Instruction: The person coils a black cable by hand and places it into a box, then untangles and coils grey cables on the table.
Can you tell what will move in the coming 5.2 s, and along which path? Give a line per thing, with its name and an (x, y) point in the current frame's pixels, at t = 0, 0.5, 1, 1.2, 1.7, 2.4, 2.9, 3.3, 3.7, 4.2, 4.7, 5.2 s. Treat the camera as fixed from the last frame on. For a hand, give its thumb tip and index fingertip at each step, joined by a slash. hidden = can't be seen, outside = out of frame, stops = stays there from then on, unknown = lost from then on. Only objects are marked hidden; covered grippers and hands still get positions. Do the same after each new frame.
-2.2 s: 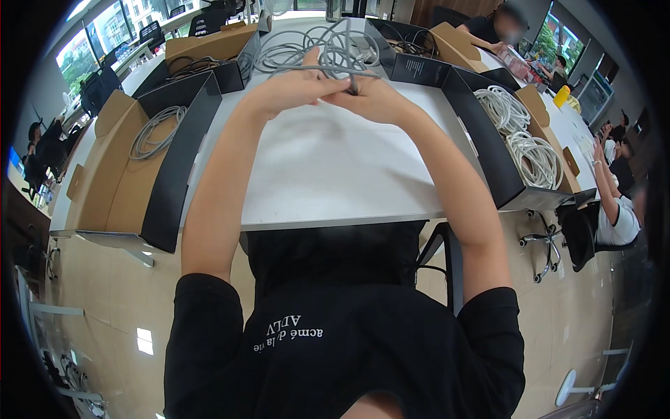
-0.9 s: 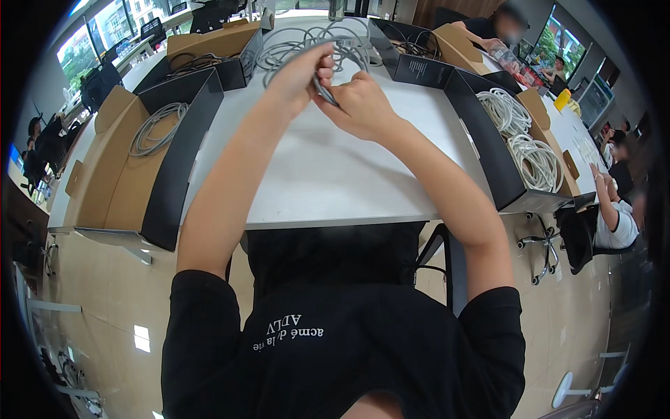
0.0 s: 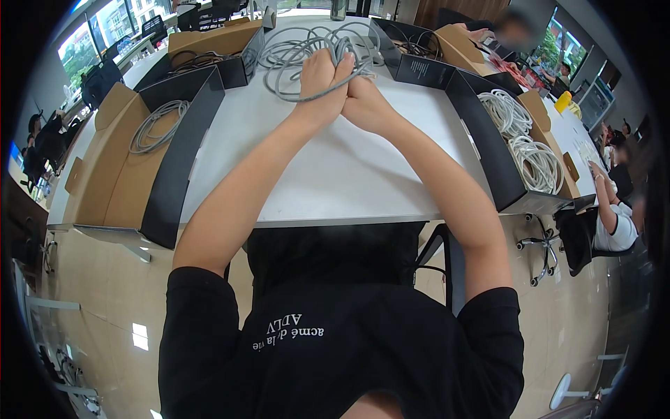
long grey cable: (322, 59) (324, 68) (329, 61) (326, 59) (328, 62) (325, 65) (328, 64) (324, 70) (328, 66) (357, 89) (362, 105) (358, 89)
left hand: (352, 56)/(337, 65) (335, 44)/(334, 59) (328, 43)/(329, 62) (341, 54)/(344, 74) (356, 67)/(354, 84) (333, 55)/(338, 68) (338, 51)/(348, 60) (311, 37)/(317, 43) (349, 49)/(353, 68) (348, 29)/(340, 79) (378, 73)/(384, 83) (323, 29)/(306, 24)
right hand: (330, 99)/(330, 97) (326, 111)/(333, 105) (327, 109)/(339, 106) (332, 107)/(333, 108) (330, 115)/(334, 108) (335, 118)/(342, 106) (333, 92)/(334, 91) (345, 99)/(341, 95) (345, 74)/(339, 83) (366, 66)/(385, 74) (356, 97)/(351, 98) (369, 71)/(358, 75)

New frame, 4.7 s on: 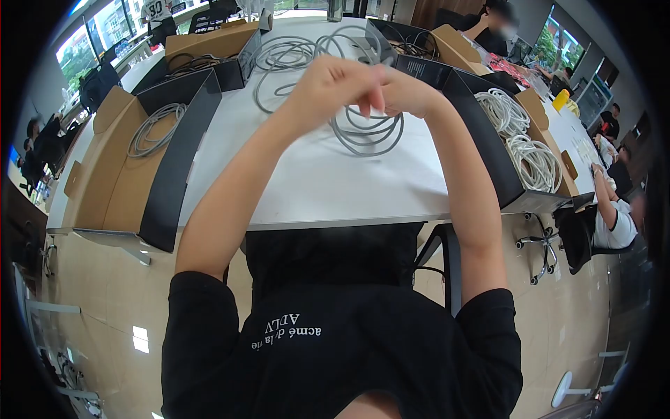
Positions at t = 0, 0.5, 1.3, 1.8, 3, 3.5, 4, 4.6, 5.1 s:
long grey cable: (358, 107) (354, 90) (363, 68) (352, 67) (352, 84) (367, 59) (350, 52) (331, 70) (334, 78)
left hand: (372, 75)/(379, 85) (318, 31)/(302, 26) (345, 46)/(356, 46) (348, 55)/(346, 44) (343, 86)/(349, 46) (362, 54)/(367, 64) (331, 32)/(338, 55) (324, 46)/(321, 56) (342, 58)/(330, 61)
right hand: (352, 98)/(347, 99) (364, 72)/(354, 76) (398, 28)/(385, 35) (378, 36)/(372, 45) (357, 85)/(351, 75) (398, 49)/(402, 53) (374, 39)/(370, 47) (339, 71)/(344, 67) (354, 49)/(349, 65)

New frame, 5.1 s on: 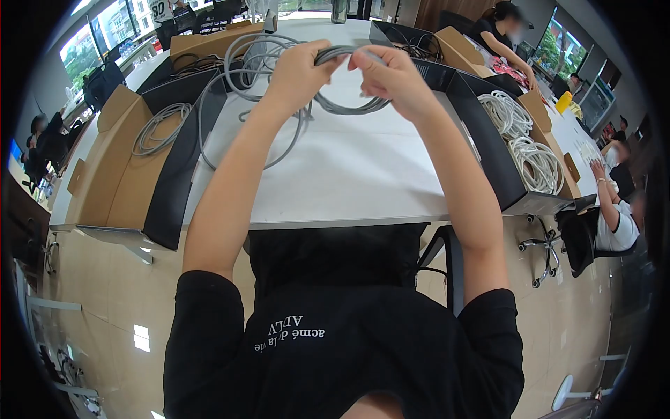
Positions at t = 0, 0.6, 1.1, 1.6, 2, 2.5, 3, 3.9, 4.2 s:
long grey cable: (339, 80) (401, 42) (488, 37) (363, 48) (356, 55) (352, 57) (329, 56) (386, 61) (372, 64)
left hand: (347, 60)/(335, 63) (321, 53)/(302, 53) (276, 64)/(275, 51) (305, 28)/outside (349, 32)/(344, 10) (359, 59)/(334, 53) (308, 27)/(309, 39) (367, 74)/(371, 68) (356, 55)/(353, 33)
right hand: (359, 52)/(354, 67) (481, 17)/(463, 25) (550, 45)/(532, 45) (420, 21)/(409, 41) (372, 45)/(371, 51) (376, 49)/(373, 50) (359, 55)/(353, 48) (450, 13)/(441, 35) (431, 15)/(421, 37)

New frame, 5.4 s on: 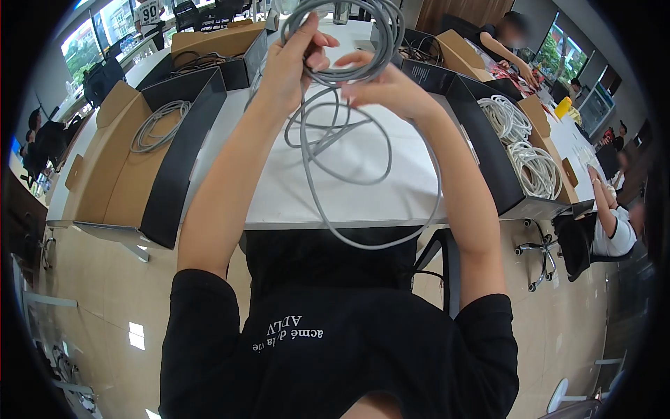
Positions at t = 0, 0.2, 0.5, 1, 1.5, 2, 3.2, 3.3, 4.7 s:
long grey cable: (341, 65) (310, 61) (282, 44) (321, 55) (353, 72) (352, 80) (353, 69) (349, 78) (362, 60)
left hand: (311, 17)/(318, 43) (270, 10)/(269, 31) (234, 12)/(232, 33) (301, 38)/(296, 44) (347, 74)/(336, 66) (348, 77)/(341, 70) (338, 41)/(340, 54) (340, 46)/(337, 61) (342, 36)/(337, 55)
right hand: (347, 87)/(340, 81) (354, 91)/(348, 98) (415, 55)/(404, 59) (419, 61)/(442, 37) (357, 77)/(351, 62) (356, 76)/(351, 57) (372, 44)/(374, 57) (363, 55)/(363, 62) (373, 45)/(366, 53)

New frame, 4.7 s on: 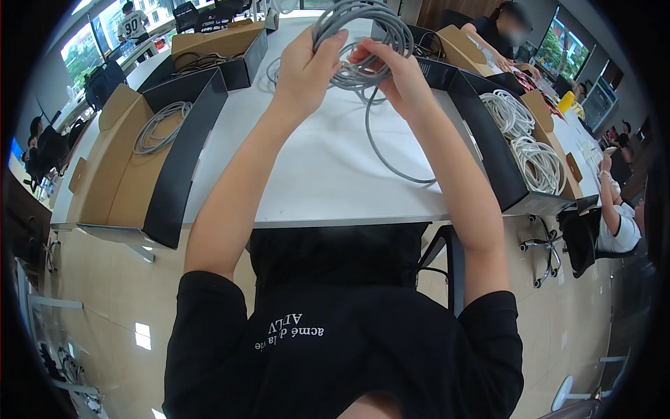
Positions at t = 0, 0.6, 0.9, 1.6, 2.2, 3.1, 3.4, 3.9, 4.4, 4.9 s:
long grey cable: (360, 57) (374, 46) (362, 52) (347, 54) (332, 55) (341, 71) (357, 79) (351, 72) (347, 59) (348, 64)
left hand: (338, 33)/(335, 52) (363, 53)/(359, 47) (354, 48)/(362, 52) (345, 39)/(338, 49) (306, 28)/(303, 28) (321, 66)/(321, 50) (343, 74)/(347, 57) (341, 69)/(348, 22) (331, 34)/(331, 37) (334, 44)/(318, 43)
right hand: (371, 41)/(364, 50) (404, 26)/(412, 49) (394, 31)/(398, 52) (360, 48)/(344, 59) (392, 77)/(389, 63) (356, 84)/(343, 33) (351, 82)/(349, 54) (357, 70)/(366, 62) (365, 43)/(365, 56) (349, 73)/(363, 49)

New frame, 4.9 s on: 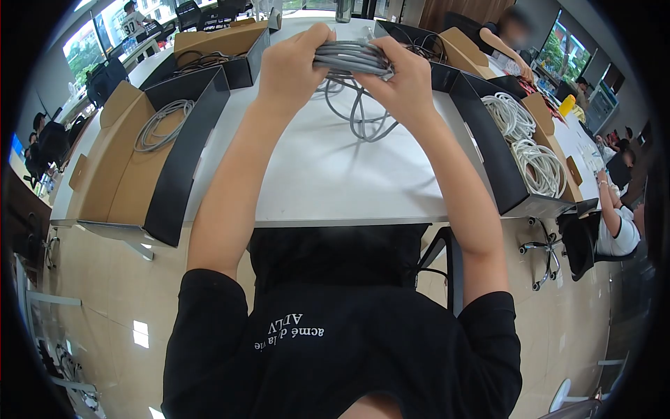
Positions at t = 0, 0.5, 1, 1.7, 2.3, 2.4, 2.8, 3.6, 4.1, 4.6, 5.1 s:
long grey cable: (352, 65) (358, 56) (341, 53) (346, 54) (351, 47) (341, 46) (322, 62) (346, 100) (349, 88) (349, 61) (348, 88)
left hand: (338, 45)/(322, 43) (346, 42)/(344, 35) (309, 18)/(316, 45) (336, 30)/(335, 33) (331, 25)/(354, 29) (321, 24)/(337, 24) (316, 25)/(301, 25) (343, 79)/(346, 34) (352, 90)/(347, 52) (350, 43)/(350, 52) (356, 81)/(346, 75)
right hand: (353, 73)/(367, 50) (376, 56)/(382, 49) (353, 63)/(357, 46) (380, 40)/(373, 73) (382, 39)/(357, 36) (361, 51)/(344, 38) (314, 115)/(316, 66) (351, 90)/(345, 60) (366, 71)/(375, 59) (382, 46)/(381, 48) (365, 81)/(365, 73)

